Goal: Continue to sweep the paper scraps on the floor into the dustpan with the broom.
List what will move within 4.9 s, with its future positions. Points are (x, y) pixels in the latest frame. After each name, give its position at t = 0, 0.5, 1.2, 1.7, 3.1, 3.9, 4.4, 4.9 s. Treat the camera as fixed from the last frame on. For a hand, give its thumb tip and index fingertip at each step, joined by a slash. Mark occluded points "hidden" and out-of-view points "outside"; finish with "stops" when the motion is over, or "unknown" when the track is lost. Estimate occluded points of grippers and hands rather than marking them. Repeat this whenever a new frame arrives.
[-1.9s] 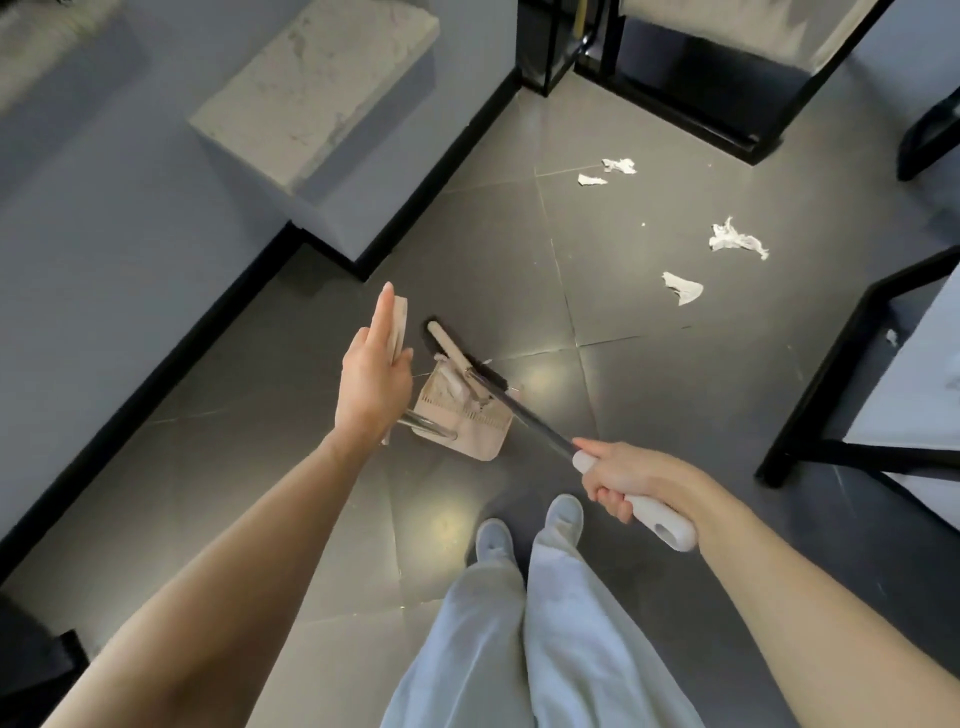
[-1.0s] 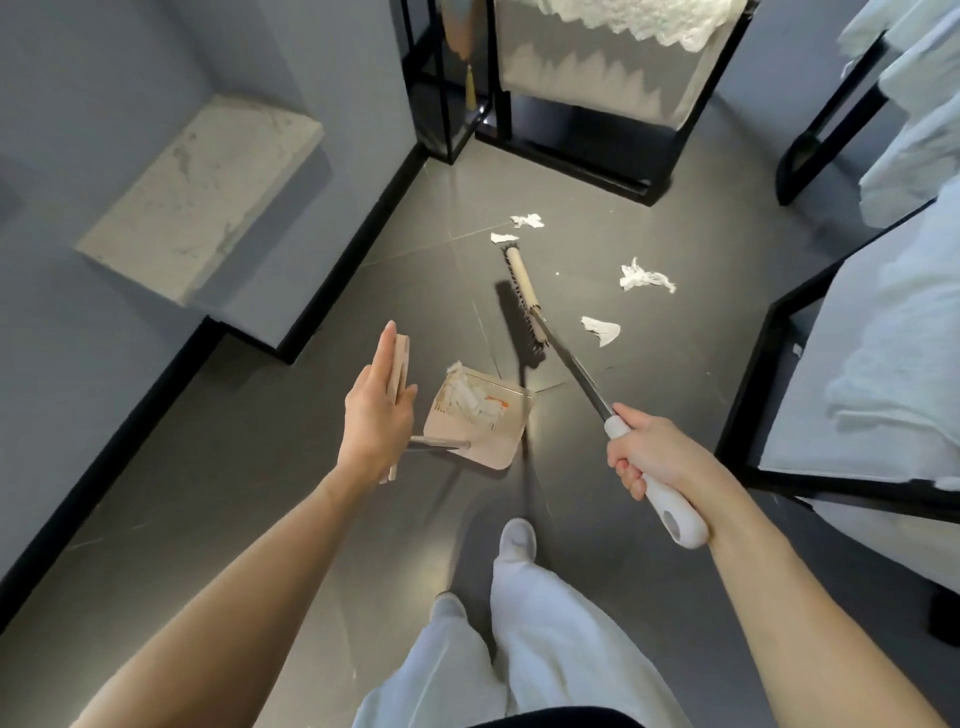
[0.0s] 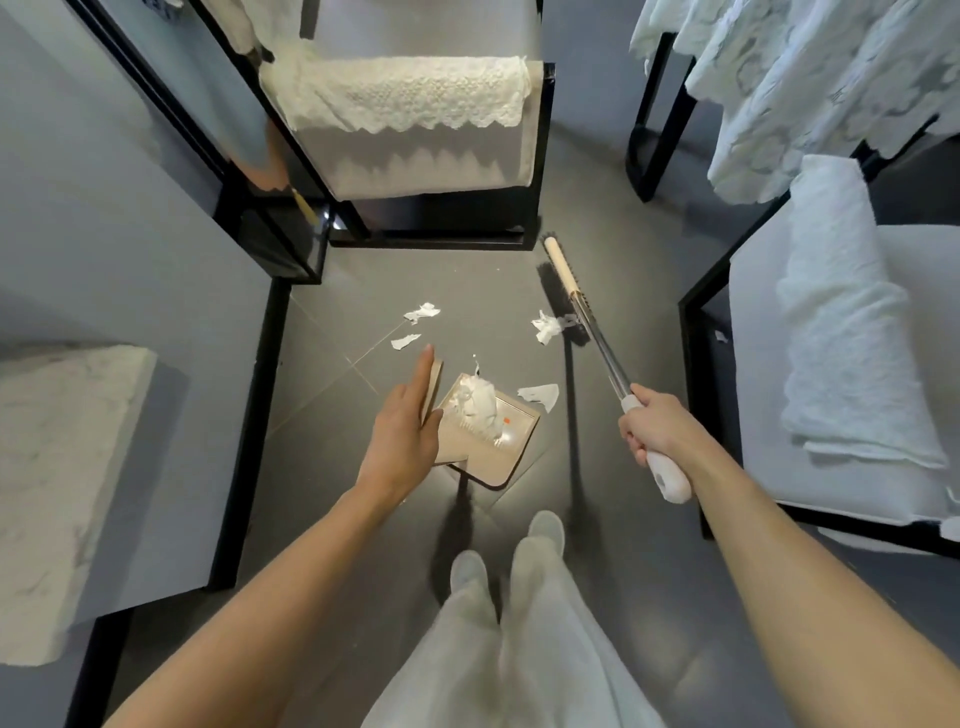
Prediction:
broom with metal shaft and white grip: (609, 363) (609, 386) (621, 432) (691, 359) (682, 336) (563, 290) (662, 229) (646, 128)
beige long-handled dustpan: (483, 429) (536, 399) (523, 404) (605, 311) (577, 286) (467, 194) (568, 161) (576, 87)
large crumpled white paper scrap: (550, 326) (553, 355) hidden hidden hidden hidden hidden hidden
left hand: (438, 407)/(423, 338) (505, 353)/(496, 289) (494, 347)/(486, 277) (589, 254)/(609, 181) (613, 214)/(646, 151) (492, 148)/(527, 87) (587, 94)/(625, 28) (590, 42)/outside
right hand: (633, 438)/(628, 385) (658, 451)/(637, 406) (655, 521)/(653, 458) (681, 420)/(696, 384) (673, 384)/(691, 360) (521, 323)/(559, 322) (627, 263)/(626, 264) (620, 156)/(623, 156)

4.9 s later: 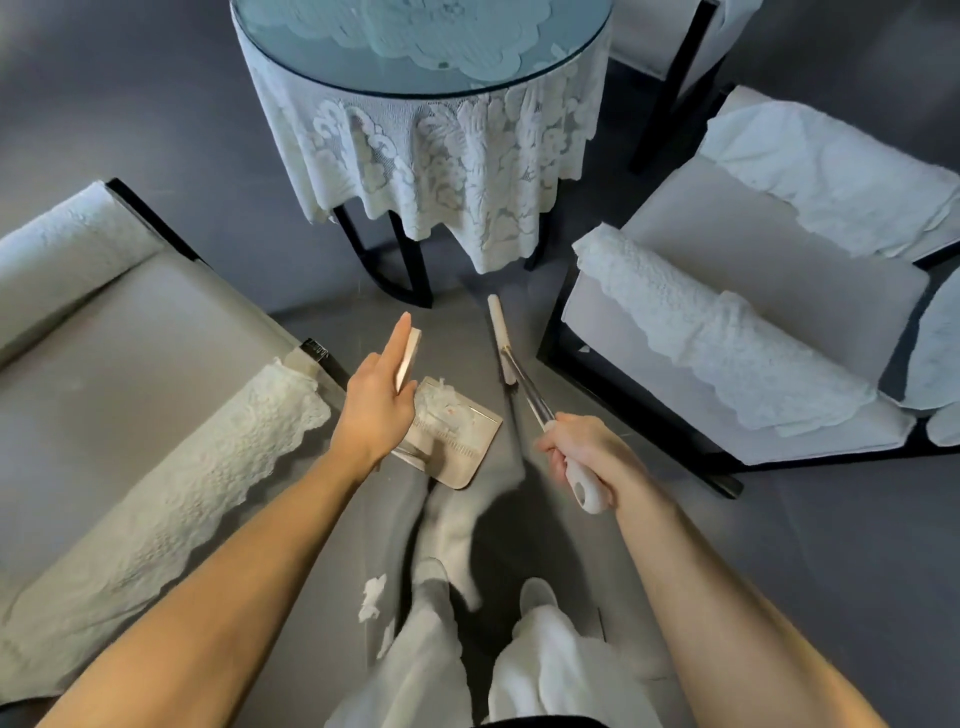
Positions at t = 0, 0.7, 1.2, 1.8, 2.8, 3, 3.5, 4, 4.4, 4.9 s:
broom with metal shaft and white grip: (534, 398) (494, 205) (457, 179) (438, 198) (456, 187) (448, 185) (462, 187) (521, 227) (531, 288) (565, 416)
beige long-handled dustpan: (449, 432) (449, 237) (427, 160) (386, 168) (390, 138) (395, 149) (401, 152) (444, 196) (453, 266) (474, 454)
left hand: (412, 378)/(398, 307) (421, 200)/(432, 133) (426, 146)/(455, 82) (406, 146)/(444, 99) (399, 136)/(431, 97) (400, 134)/(437, 105) (411, 132)/(438, 83) (410, 175)/(430, 128) (414, 255)/(405, 192) (441, 472)/(415, 405)
right hand: (545, 445)/(539, 435) (480, 248)/(477, 235) (439, 219)/(437, 208) (394, 217)/(410, 220) (426, 205)/(424, 199) (426, 198)/(422, 202) (445, 203)/(442, 206) (512, 260)/(511, 255) (546, 325)/(541, 311) (615, 451)/(589, 422)

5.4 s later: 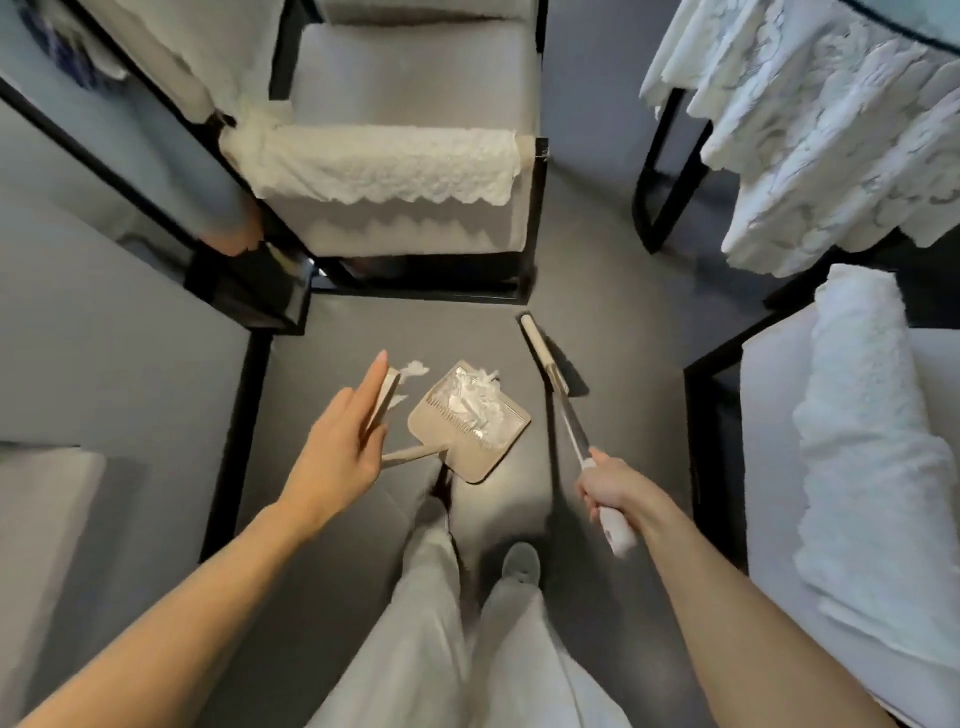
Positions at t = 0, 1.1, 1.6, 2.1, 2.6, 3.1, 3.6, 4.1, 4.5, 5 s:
broom with metal shaft and white grip: (576, 432) (442, 407) (419, 540) outside (521, 641) (480, 597) (434, 609) outside outside outside
beige long-handled dustpan: (468, 422) (294, 593) outside outside outside outside outside outside outside outside
small crumpled white paper scrap: (414, 369) (414, 369) (402, 460) (385, 588) (386, 589) (386, 589) (386, 589) hidden hidden hidden
small narrow white paper scrap: (396, 401) (396, 401) (401, 483) (408, 596) (406, 607) (406, 607) (406, 607) hidden hidden hidden
left hand: (386, 425)/(380, 350) (222, 700)/(147, 668) outside outside outside outside outside outside outside outside
right hand: (586, 494)/(579, 454) (490, 442)/(472, 411) (487, 575)/(456, 539) outside (592, 696)/(559, 659) (555, 644)/(518, 601) (515, 634)/(464, 589) outside outside outside

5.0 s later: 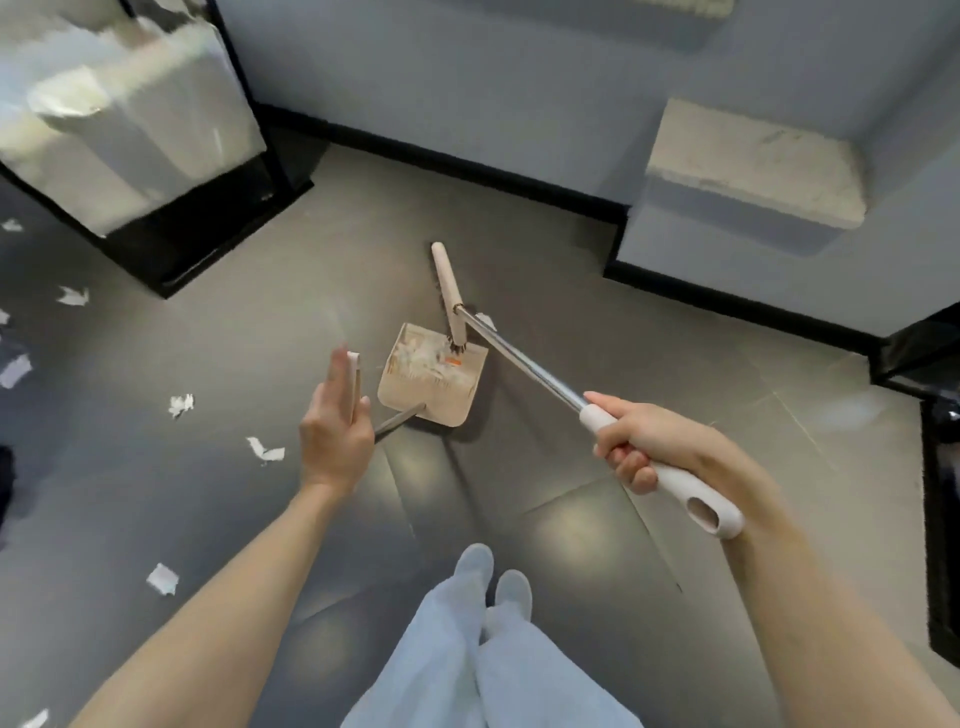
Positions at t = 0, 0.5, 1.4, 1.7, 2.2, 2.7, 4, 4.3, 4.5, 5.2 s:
broom with metal shaft and white grip: (547, 378) (407, 401) (456, 273) (411, 277) (243, 400) (127, 390) (15, 368) outside outside outside
beige long-handled dustpan: (432, 375) (287, 471) (319, 340) (301, 353) (178, 472) (77, 513) outside outside outside outside
left hand: (358, 401)/(329, 343) (222, 507)/(169, 454) (251, 360)/(196, 315) (227, 395)/(175, 350) (96, 548)/(7, 521) (3, 597)/outside outside outside outside outside
right hand: (601, 447)/(581, 386) (443, 454)/(434, 404) (485, 311)/(479, 299) (440, 312)/(427, 297) (284, 421)/(280, 425) (177, 394)/(172, 402) (76, 343)/(68, 363) outside outside outside

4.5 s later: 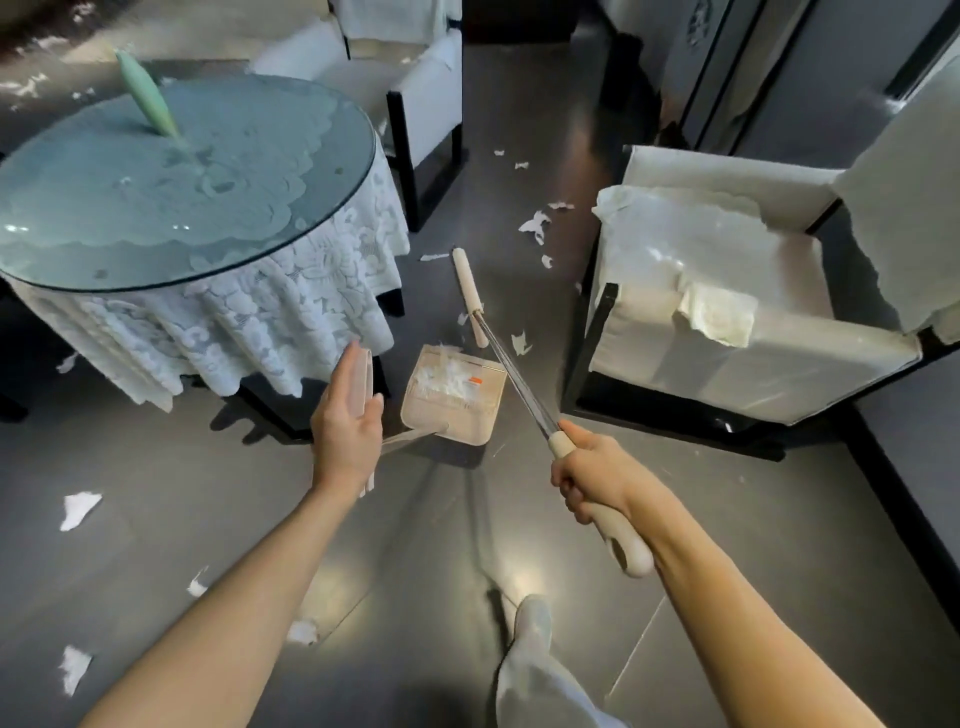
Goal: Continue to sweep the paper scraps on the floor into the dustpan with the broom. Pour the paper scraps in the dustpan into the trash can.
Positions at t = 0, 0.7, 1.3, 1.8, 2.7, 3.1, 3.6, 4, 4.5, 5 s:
broom with metal shaft and white grip: (530, 399) (515, 113) outside outside outside outside outside outside outside outside
beige long-handled dustpan: (453, 395) (481, 103) outside outside outside outside outside outside outside outside
left hand: (374, 398)/(352, 342) (444, 94)/(432, 48) outside outside outside outside outside outside outside outside
right hand: (563, 466)/(542, 426) (514, 144)/(523, 133) (545, 18)/(550, 15) outside outside outside outside outside outside outside

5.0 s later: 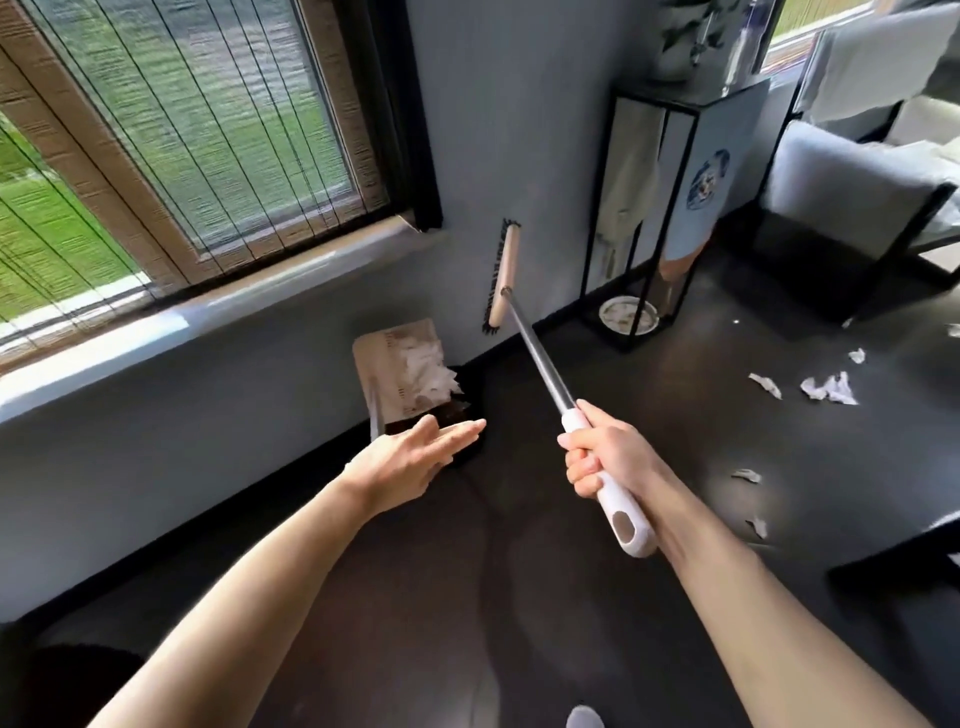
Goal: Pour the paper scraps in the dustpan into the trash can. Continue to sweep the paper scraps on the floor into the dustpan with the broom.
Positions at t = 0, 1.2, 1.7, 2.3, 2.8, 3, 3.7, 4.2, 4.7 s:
broom with metal shaft and white grip: (550, 375) (559, 370) (568, 394) (585, 388) (670, 426) (742, 451) outside outside outside
beige long-handled dustpan: (402, 371) (408, 344) (454, 373) (422, 338) (550, 551) (649, 590) (876, 347) outside outside
left hand: (444, 465)/(478, 419) (484, 478)/(481, 430) (505, 546)/(515, 482) (492, 392)/(479, 330) (533, 371)/(526, 291) (612, 405)/(610, 340) (895, 263)/(909, 214) outside outside
right hand: (559, 443)/(570, 395) (566, 429)/(573, 393) (574, 452)/(579, 412) (591, 452)/(598, 410) (676, 494)/(682, 452) (745, 511)/(751, 475) outside outside outside

